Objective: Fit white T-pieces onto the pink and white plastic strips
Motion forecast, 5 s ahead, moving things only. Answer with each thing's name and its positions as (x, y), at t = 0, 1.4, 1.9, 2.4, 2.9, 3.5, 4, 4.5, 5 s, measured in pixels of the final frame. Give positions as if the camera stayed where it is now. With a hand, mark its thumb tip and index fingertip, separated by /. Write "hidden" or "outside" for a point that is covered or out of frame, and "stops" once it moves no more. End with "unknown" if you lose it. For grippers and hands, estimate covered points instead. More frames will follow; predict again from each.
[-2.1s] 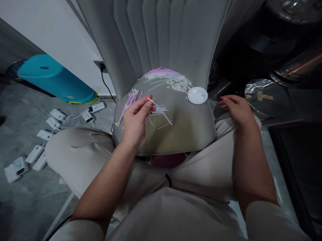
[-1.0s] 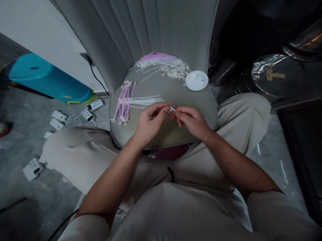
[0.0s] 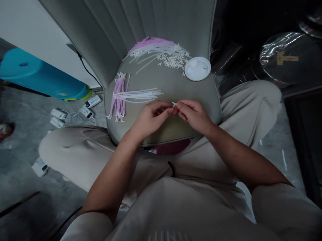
white T-piece with pink and white strips attached: (174, 104) (151, 81) (143, 84) (147, 94) (158, 70) (163, 83) (163, 83) (161, 87) (159, 89)
pink plastic strip: hidden (161, 111) (158, 112) (158, 111) (184, 17) hidden hidden hidden hidden
left hand: (172, 109)/(174, 110) (153, 92)/(152, 90) (141, 88)/(145, 81) (140, 84)/(140, 83) (158, 62)/(158, 63) unknown
right hand: (174, 102)/(176, 114) (168, 110)/(165, 106) (166, 109)/(168, 114) (166, 112)/(170, 115) (160, 33)/(172, 60) unknown

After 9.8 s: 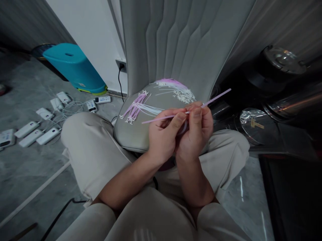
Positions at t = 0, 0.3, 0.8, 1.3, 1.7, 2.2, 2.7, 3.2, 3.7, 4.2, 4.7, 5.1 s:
pink plastic strip: (211, 100) (210, 100) (208, 100) (207, 99) (204, 99) (207, 100) (202, 99) stops

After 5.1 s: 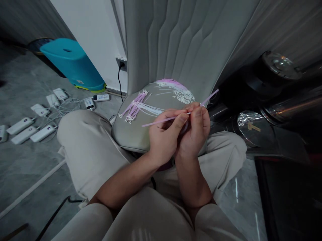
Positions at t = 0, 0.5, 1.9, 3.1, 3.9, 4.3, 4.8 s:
white T-piece with pink and white strips attached: (186, 114) (185, 113) (160, 116) (155, 112) (155, 112) (155, 112) (162, 119)
pink plastic strip: (205, 100) (205, 100) (174, 116) (169, 113) stops
left hand: (189, 113)/(185, 113) (187, 113)/(183, 113) (161, 113)/(159, 107) (169, 123)/(185, 132) (171, 119)/(172, 124) (167, 119)/(167, 126) (157, 111)/(156, 109)
right hand: (194, 106)/(190, 117) (192, 106)/(189, 115) (173, 117)/(175, 124) (169, 122)/(168, 106) (180, 116)/(168, 114) (171, 123)/(161, 116) (188, 111)/(182, 116)

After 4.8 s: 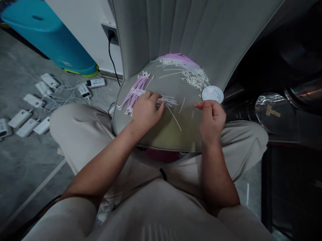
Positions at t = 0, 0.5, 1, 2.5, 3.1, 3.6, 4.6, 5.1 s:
white T-piece with pink and white strips attached: (170, 110) (168, 108) (171, 105) (184, 120) stops
pink plastic strip: (182, 106) (182, 107) (181, 110) (188, 105) (196, 105) (195, 105) stops
left hand: (164, 101)/(162, 98) (164, 102)/(162, 100) (169, 103)/(167, 104) (190, 123)/(184, 126) (190, 121)/(183, 128) (192, 121)/(181, 128) stops
right hand: (206, 100)/(197, 107) (186, 109)/(181, 106) (185, 110)/(185, 111) (178, 112)/(183, 122) (186, 107)/(187, 122) (184, 109)/(185, 123) stops

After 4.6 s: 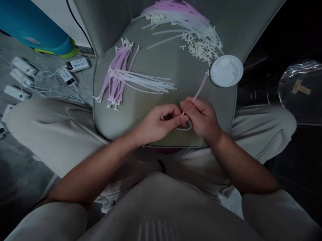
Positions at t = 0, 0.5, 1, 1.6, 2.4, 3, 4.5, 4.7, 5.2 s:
pink plastic strip: (198, 92) (199, 92) (194, 91) (191, 92) (191, 94) (190, 92) (190, 92) (189, 92) (187, 93)
left hand: (196, 117)/(181, 125) (196, 117)/(180, 126) (196, 120)/(181, 125) (194, 121)/(181, 125) (193, 119)/(179, 124) (192, 119)/(178, 123) (192, 122)/(177, 125) stops
right hand: (181, 100)/(185, 118) (181, 101)/(185, 119) (179, 100)/(183, 119) (176, 104)/(182, 118) (177, 105)/(182, 120) (177, 101)/(181, 118) (177, 102)/(180, 120) stops

